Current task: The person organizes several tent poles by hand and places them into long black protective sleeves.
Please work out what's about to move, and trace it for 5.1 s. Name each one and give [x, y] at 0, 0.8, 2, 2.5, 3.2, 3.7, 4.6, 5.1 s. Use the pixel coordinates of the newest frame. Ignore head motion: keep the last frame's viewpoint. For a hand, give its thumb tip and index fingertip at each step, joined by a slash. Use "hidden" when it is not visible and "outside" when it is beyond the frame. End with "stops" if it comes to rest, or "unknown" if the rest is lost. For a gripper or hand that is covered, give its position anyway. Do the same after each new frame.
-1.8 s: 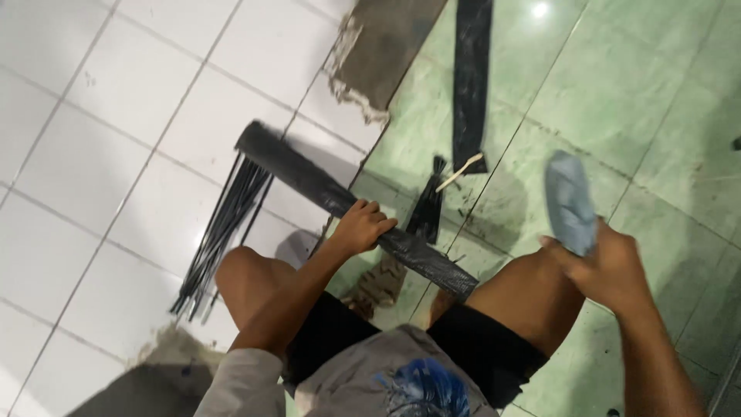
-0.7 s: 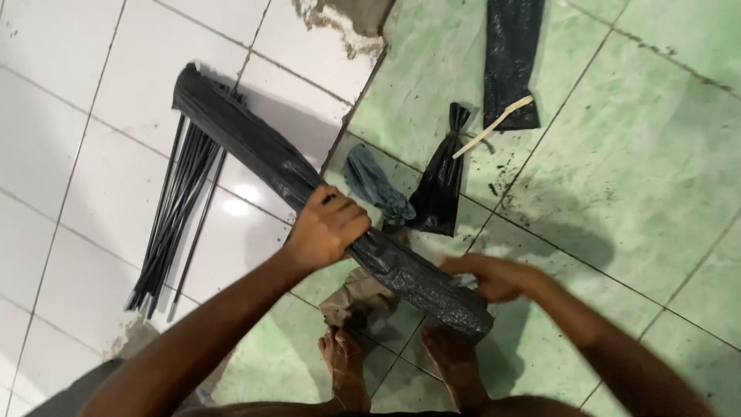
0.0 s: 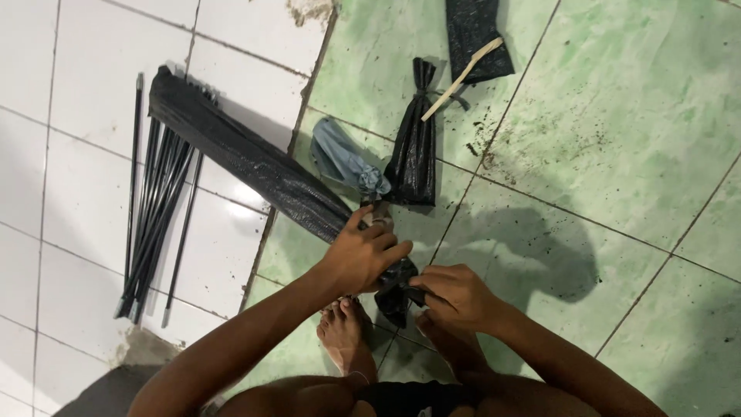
long black woven sleeve with grey tie: [278, 182] [309, 217] [246, 190] [250, 173] [246, 187] [246, 178] [283, 128] [296, 121]
left hand: [383, 283]/[401, 247] [386, 262]/[386, 260] [357, 316]/[342, 301] [295, 275]/[299, 275] [292, 285]/[298, 292] [283, 287]/[290, 299] [390, 216]/[371, 212] [387, 190]/[390, 180]
right hand: [425, 296]/[415, 281] [481, 239]/[474, 228] [312, 243]/[310, 243] [312, 248]/[319, 242] [315, 248]/[329, 252] [340, 235]/[333, 246] [400, 221]/[401, 239] [418, 237]/[418, 246]

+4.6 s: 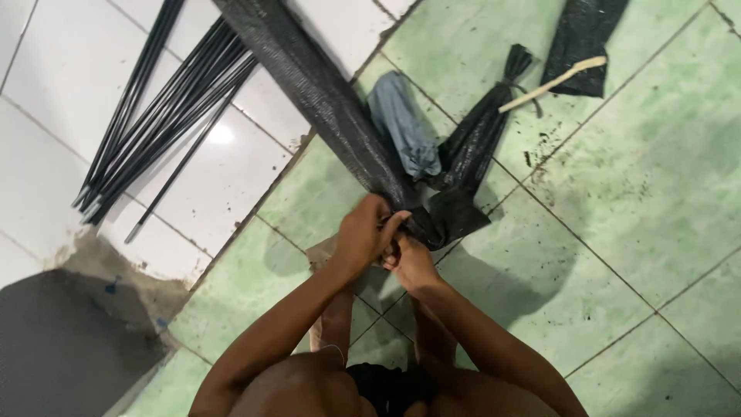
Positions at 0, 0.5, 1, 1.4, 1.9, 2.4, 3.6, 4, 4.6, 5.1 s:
long black woven sleeve with grey tie: [318, 98] [334, 95] [332, 102] [341, 110] [338, 99] [331, 108] [336, 112] [338, 115] [332, 114] [332, 112]
left hand: [402, 220]/[384, 211] [409, 194]/[416, 185] [414, 197]/[432, 182] [448, 264]/[463, 241] [453, 254]/[468, 239] [448, 246]/[461, 230] [451, 240]/[457, 227] [452, 235]/[455, 222] [454, 245]/[458, 242] [440, 251]/[451, 245]
right hand: [397, 229]/[394, 247] [408, 250]/[405, 258] [436, 271]/[446, 277] [449, 267]/[453, 271] [506, 238]/[506, 234] [468, 241]/[466, 232] [477, 236]/[471, 235] [469, 248]/[467, 240] [472, 242]/[475, 234] [478, 238]/[482, 234]

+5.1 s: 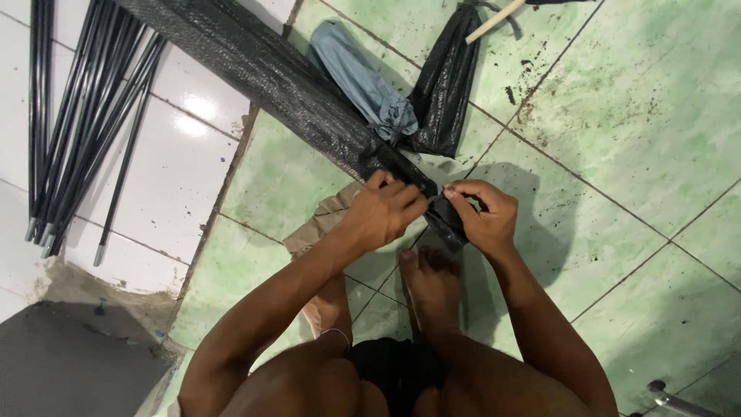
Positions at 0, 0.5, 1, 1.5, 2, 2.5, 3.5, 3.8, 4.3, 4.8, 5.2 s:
long black woven sleeve with grey tie: [264, 75] [263, 71] [247, 75] [240, 75] [271, 61] [268, 46] [268, 110] [221, 188] [207, 197] stops
bundle of black tent poles: [87, 116] [87, 116] [87, 116] [87, 116] [87, 116] [87, 116] [87, 116] [87, 116] [53, 105] [66, 106] [84, 116]
left hand: [409, 212]/[419, 205] [414, 226]/[425, 222] [401, 257]/[418, 241] [428, 228]/[433, 221] [408, 227]/[412, 197] [322, 115]/[349, 81] [284, 149]/[249, 91] [247, 191]/[219, 172] [136, 162]/[11, 89] [108, 125]/[73, 116] [111, 137]/[91, 143]
right hand: [447, 193]/[451, 188] [462, 188]/[467, 189] [470, 181]/[476, 183] [488, 186]/[495, 185] [523, 193]/[526, 176] [505, 190]/[507, 180] [490, 182]/[493, 171] [467, 179]/[471, 169] [463, 199]/[467, 186] [472, 170]/[481, 150] [358, 153]/[351, 102]

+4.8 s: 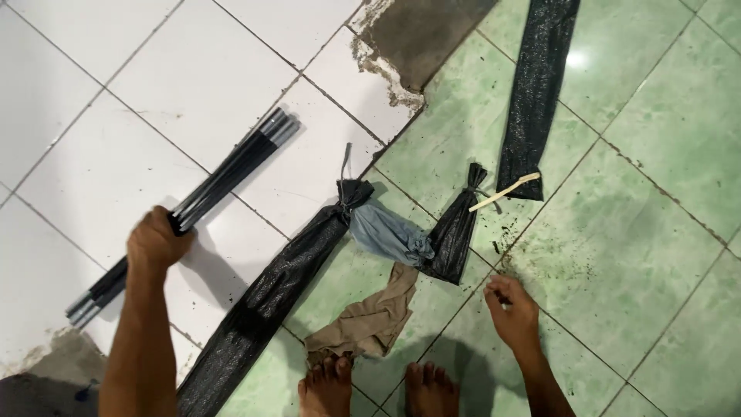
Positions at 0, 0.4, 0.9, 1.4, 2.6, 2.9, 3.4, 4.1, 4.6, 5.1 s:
bundle of black tent poles: [183, 217] [221, 220] [349, 265] [620, 353] [569, 367] [568, 368] [548, 360] [491, 363] [531, 349] [650, 343]
long black sleeve with cream tie: [540, 81] [540, 81] [540, 81] [540, 81] [541, 134] [541, 121] [532, 118] [483, 133] [475, 129] [476, 127]
left hand: [194, 229]/[168, 220] [196, 239]/[177, 243] [242, 284]/[230, 259] [507, 316]/[517, 315] [507, 235]/[508, 226] [531, 225]/[520, 227] [509, 240]/[518, 230] [461, 244]/[458, 234] [451, 247]/[461, 229] [453, 240]/[454, 233]
right hand: [486, 292]/[492, 277] [402, 272]/[402, 235] [467, 260]/[489, 238] [464, 387]/[470, 373] outside outside outside outside outside/[485, 409] [464, 286]/[475, 266]

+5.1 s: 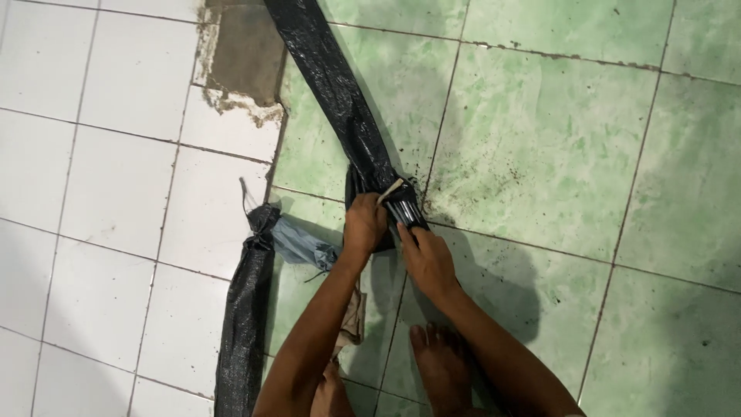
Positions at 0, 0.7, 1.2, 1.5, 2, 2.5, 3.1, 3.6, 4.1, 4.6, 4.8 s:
bundle of black tent poles: [454, 301] [449, 286] [453, 286] [457, 277] [447, 288] [447, 284] [451, 292] [457, 292] [462, 300] [441, 309] [434, 291]
long black sleeve with cream tie: [330, 83] [305, 94] [305, 88] [297, 92] [284, 86] [294, 83] [313, 90] [328, 104] [343, 147] [327, 132] [296, 131]
left hand: [378, 205]/[377, 197] [391, 224]/[389, 213] [388, 214]/[384, 200] [388, 217]/[385, 200] [365, 204]/[363, 202] [368, 206]/[365, 206] [372, 207]/[368, 213] [397, 241]/[394, 234] [384, 251]/[395, 255] [403, 225]/[404, 231] [387, 210]/[387, 217]
right hand: [406, 245]/[402, 223] [425, 276]/[449, 244] [425, 268]/[440, 245] [429, 263]/[444, 252] [417, 271]/[422, 263] [419, 273]/[420, 269] [425, 283]/[440, 272] [431, 280]/[447, 268] [433, 290]/[447, 278] [434, 336]/[442, 315] [468, 363]/[473, 345]

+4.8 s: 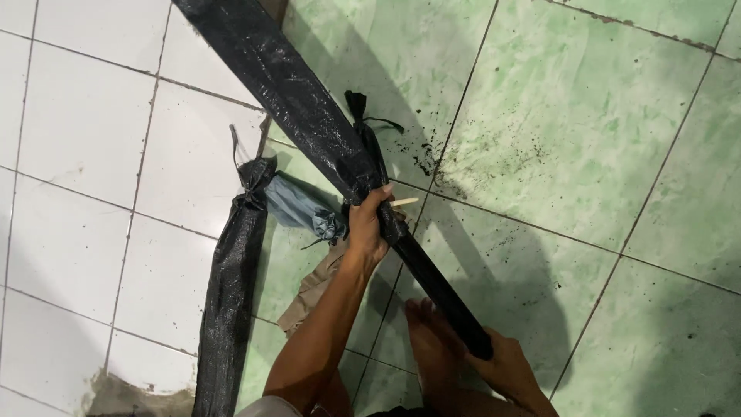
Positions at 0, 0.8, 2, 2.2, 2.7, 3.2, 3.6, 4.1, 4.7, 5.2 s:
bundle of black tent poles: [428, 278] [398, 239] [344, 213] [150, 338] hidden hidden hidden hidden hidden hidden
long black sleeve with cream tie: [289, 98] [298, 114] [307, 130] [72, 277] hidden hidden hidden [85, 336] [151, 322] [156, 304]
left hand: [388, 193]/[387, 200] [397, 214]/[395, 212] [375, 199]/[410, 229] [42, 88]/[191, 139] outside unknown
right hand: [460, 354]/[466, 334] [500, 320]/[469, 311] [411, 326]/[412, 253] unknown

